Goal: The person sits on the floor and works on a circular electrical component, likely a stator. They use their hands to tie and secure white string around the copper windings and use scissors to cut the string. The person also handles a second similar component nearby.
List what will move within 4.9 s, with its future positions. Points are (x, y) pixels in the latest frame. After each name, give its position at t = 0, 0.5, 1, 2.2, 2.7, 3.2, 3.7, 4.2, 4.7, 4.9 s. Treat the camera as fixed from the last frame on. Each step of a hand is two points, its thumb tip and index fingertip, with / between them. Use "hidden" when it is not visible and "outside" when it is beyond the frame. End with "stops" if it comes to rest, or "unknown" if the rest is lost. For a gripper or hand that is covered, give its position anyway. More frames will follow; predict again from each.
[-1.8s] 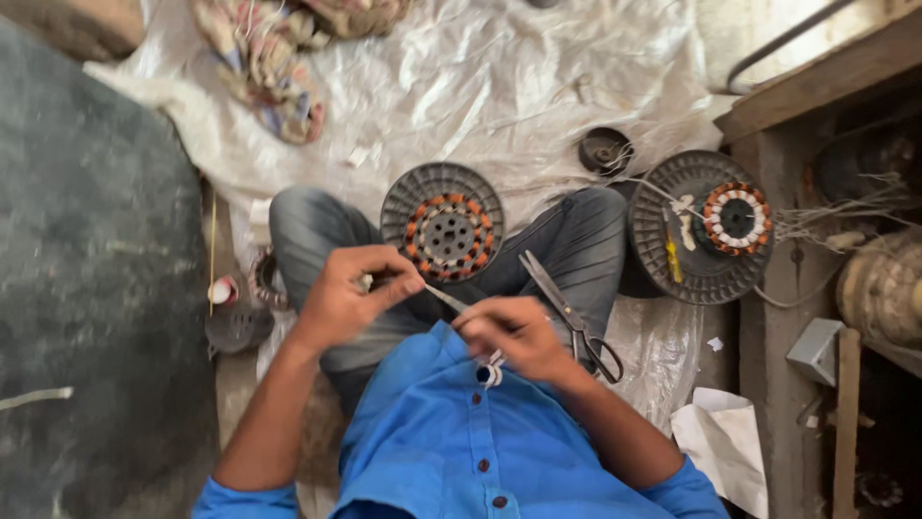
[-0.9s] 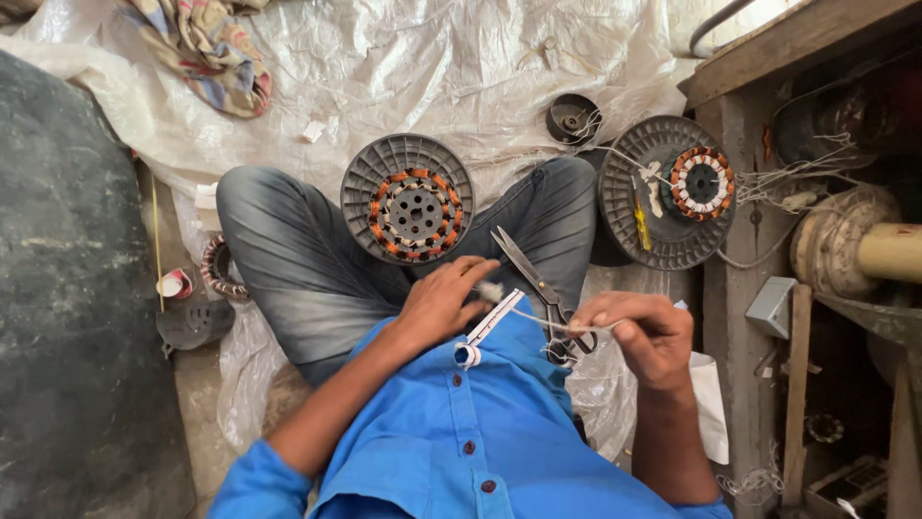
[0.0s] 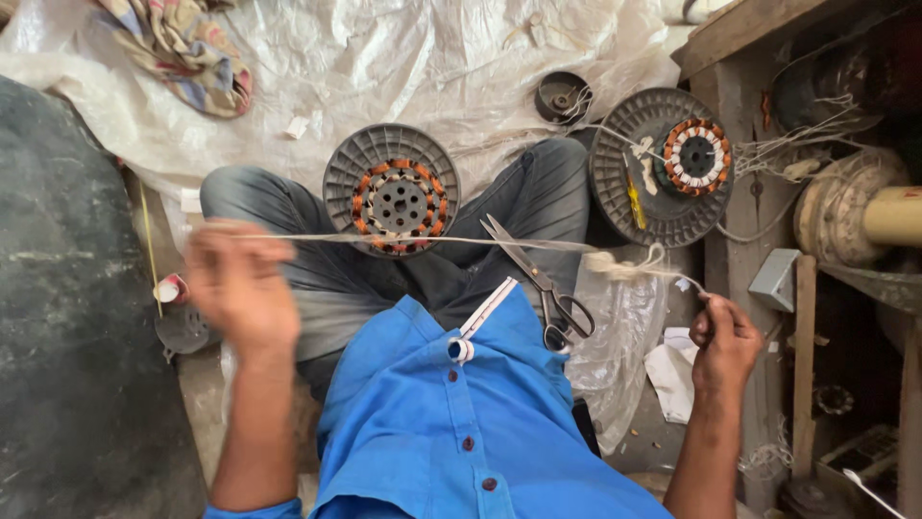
white string: (475, 241) (342, 278) (330, 294) (395, 252) (310, 255) (451, 345) (424, 302) (439, 282) (441, 275) (451, 284)
left hand: (217, 243)/(233, 244) outside/(4, 252) (26, 210)/(53, 222) (172, 237)/(185, 241) (166, 260)/(177, 254) (433, 338)/(440, 325) (379, 294)/(378, 295) (390, 284)/(404, 292) (453, 302)/(451, 301) (440, 252)/(435, 237)
right hand: (715, 303)/(706, 300) (733, 313)/(728, 318) (647, 300)/(658, 287) (620, 302)/(616, 298) (743, 369)/(756, 368) (456, 340)/(438, 309) (485, 330)/(478, 319) (485, 300)/(479, 284) (470, 295)/(467, 290) (517, 262)/(511, 259)

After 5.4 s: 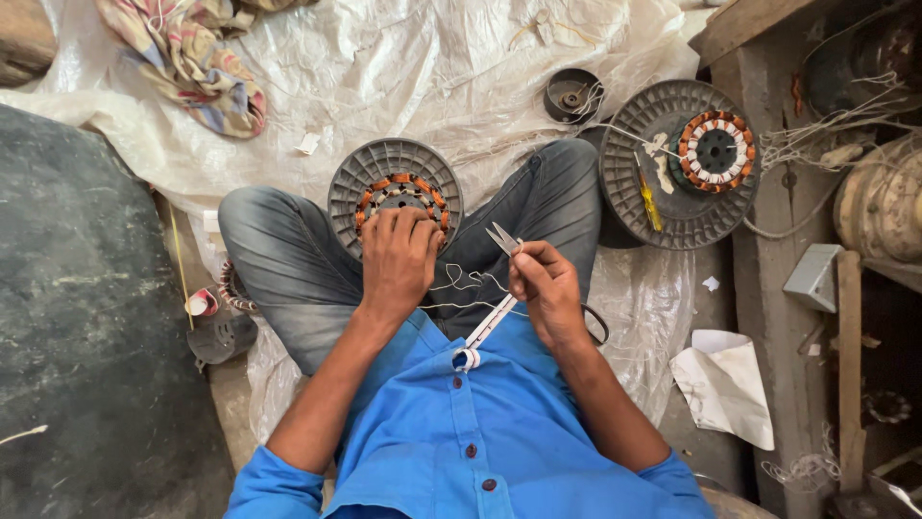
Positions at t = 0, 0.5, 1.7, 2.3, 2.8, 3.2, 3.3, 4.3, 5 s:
white string: (464, 285) (466, 289) (449, 277) (435, 297) (438, 294) (431, 302) (430, 303) (417, 305) (417, 295)
thin copper wire needle: hidden hidden (417, 297) (433, 274) (423, 280) (417, 294) (421, 300) (400, 308) (380, 306)
left hand: (440, 238)/(434, 231) (431, 228)/(426, 219) (415, 274)/(420, 259) (415, 289)/(421, 275) (414, 287)/(420, 269) (431, 315)/(416, 289) (437, 319)/(424, 296) (390, 309)/(398, 306) (371, 310)/(379, 315)
right hand: (524, 260)/(518, 256) (505, 258)/(504, 252) (427, 305)/(422, 304) (448, 291)/(442, 289) (447, 297)/(438, 295) (445, 292)/(438, 292) (443, 296)/(436, 296) (435, 313)/(433, 305) (452, 291)/(456, 282)

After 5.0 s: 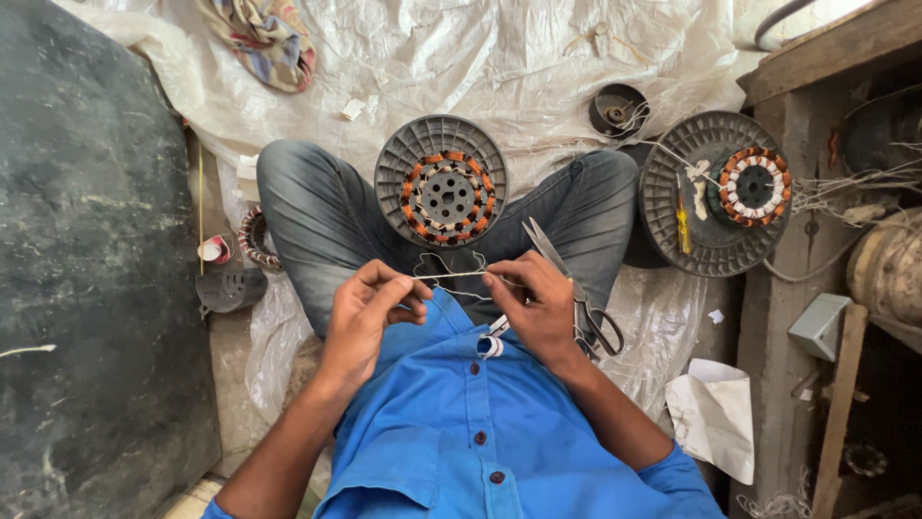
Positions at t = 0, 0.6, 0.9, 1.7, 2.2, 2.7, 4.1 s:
white string: (451, 275) (445, 292) (455, 281) (468, 279) (443, 275) (446, 282) (468, 291)
thin copper wire needle: (412, 281) hidden hidden hidden (409, 256) (411, 256) (459, 284)
left hand: (404, 283)/(409, 290) (441, 306)/(442, 299) (455, 314)/(452, 313) (460, 299)/(467, 270) (400, 250)/(406, 250) (404, 251)/(411, 251) (437, 276)/(458, 262)
right hand: (486, 277)/(492, 269) (456, 311)/(457, 294) (461, 316)/(455, 299) (471, 293)/(480, 282) (472, 300)/(477, 290) (457, 322)/(449, 324) (451, 323)/(451, 333)

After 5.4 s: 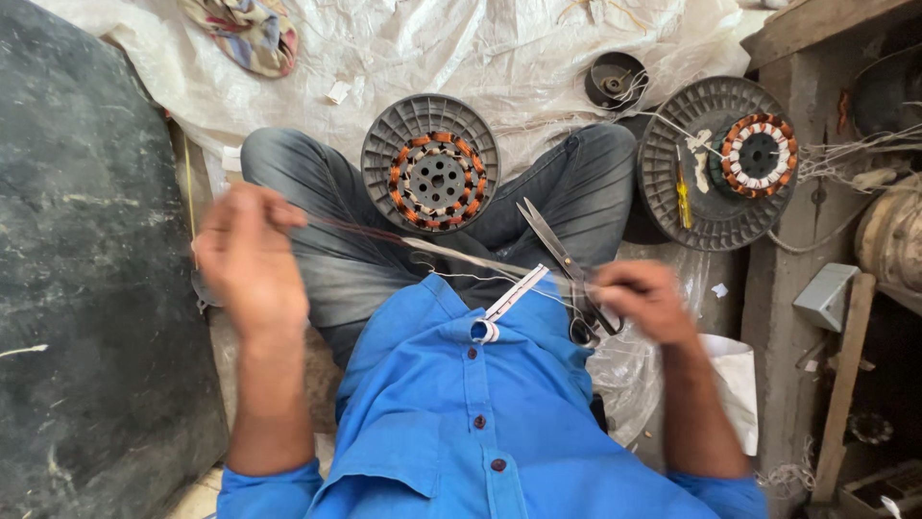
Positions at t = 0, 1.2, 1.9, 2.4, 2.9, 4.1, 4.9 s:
white string: (483, 264) (500, 287) (498, 265) (510, 267) (493, 319) hidden (567, 309)
thin copper wire needle: (353, 228) (451, 265) (450, 254) (459, 260) (454, 265) (438, 205) (438, 238)
left hand: (242, 198)/(259, 196) (399, 251)/(410, 266) (394, 247)/(405, 248) (437, 266)/(429, 260) (448, 270)/(443, 261) (443, 246)/(419, 216) (446, 248)/(427, 217)
right hand: (608, 294)/(605, 293) (493, 274)/(493, 263) (503, 264)/(505, 263) (506, 260)/(519, 230) (462, 269)/(465, 258) (452, 198)/(452, 189) (520, 193)/(522, 190)

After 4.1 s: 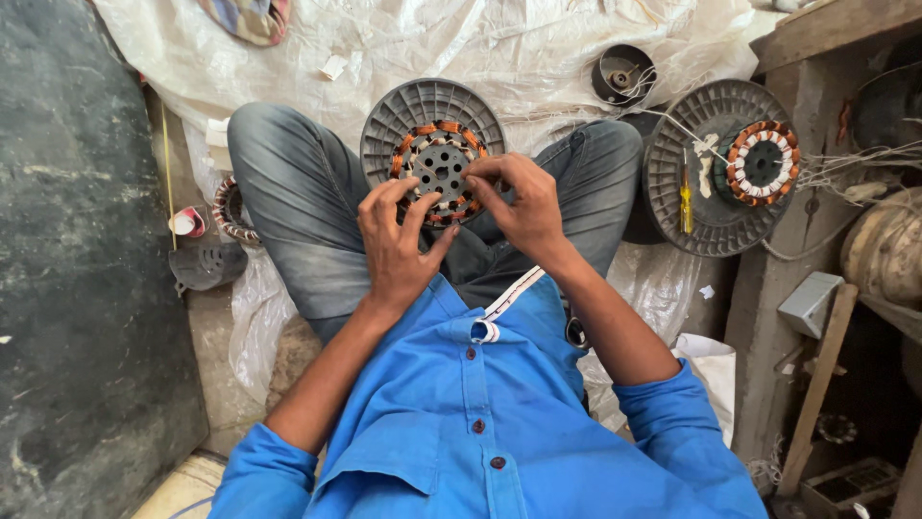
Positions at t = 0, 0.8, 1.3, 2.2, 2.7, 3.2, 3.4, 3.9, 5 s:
white string: hidden (578, 304) (522, 254) (460, 303) stops
large metal scissors: (573, 326) (573, 326) (573, 326) (570, 232) (625, 27) (538, 11) (537, 16) (530, 29) (530, 29)
yellow-handled screwdriver: (686, 203) (686, 203) (686, 203) (686, 203) (686, 203) (686, 203) (686, 203) (686, 203) (490, 220)
thin copper wire needle: (455, 187) (453, 222) (452, 243) hidden hidden hidden hidden hidden hidden
left hand: (456, 231)/(433, 197) (461, 233)/(444, 200) (403, 247)/(409, 240) (312, 279)/(314, 267) (311, 279)/(307, 269) (307, 249)/(299, 231) (365, 216)/(361, 195) (467, 224)/(459, 162) (476, 217)/(469, 153)
right hand: (471, 182)/(472, 172) (542, 181)/(544, 178) (579, 264)/(580, 256) (549, 223)/(559, 213) (586, 23)/(583, 13) (516, 50)/(511, 41) (517, 66)/(515, 30) (697, 171)/(722, 167) (491, 235)/(492, 213)

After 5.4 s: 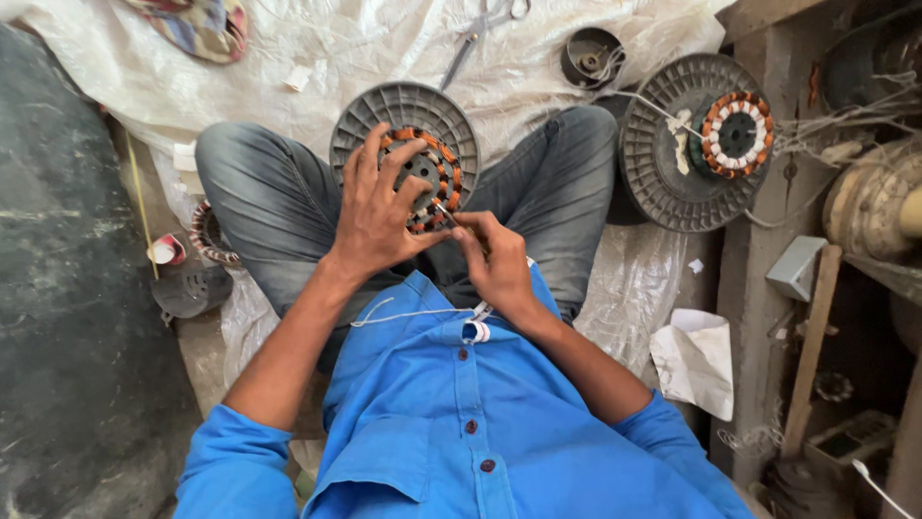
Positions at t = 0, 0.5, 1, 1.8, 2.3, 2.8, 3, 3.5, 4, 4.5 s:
white string: (439, 311) (439, 311) (439, 311) (439, 311) (439, 311) (439, 311) (439, 311) (439, 311) (422, 314) (494, 318)
yellow-handled screwdriver: (460, 225) (469, 232) (455, 222) (455, 222) (465, 227) (675, 178) (681, 172) (661, 188) stops
thin copper wire needle: hidden hidden hidden hidden hidden hidden hidden hidden (376, 280) (452, 266)
left hand: (453, 227)/(423, 183) (456, 226)/(423, 184) (446, 227)/(437, 169) (449, 230)/(442, 170) (451, 227)/(439, 167) (449, 225)/(431, 173) (456, 233)/(440, 175) (314, 303)/(310, 275) (370, 289)/(367, 277) (428, 272)/(422, 261)
right hand: (455, 230)/(456, 217) (454, 224)/(460, 213) (460, 224)/(462, 248) (447, 230)/(470, 236) (448, 227)/(452, 231) (654, 183)/(667, 166) (666, 180)/(688, 159) (418, 307)/(411, 289) (388, 295)/(377, 276) (463, 273)/(461, 246)

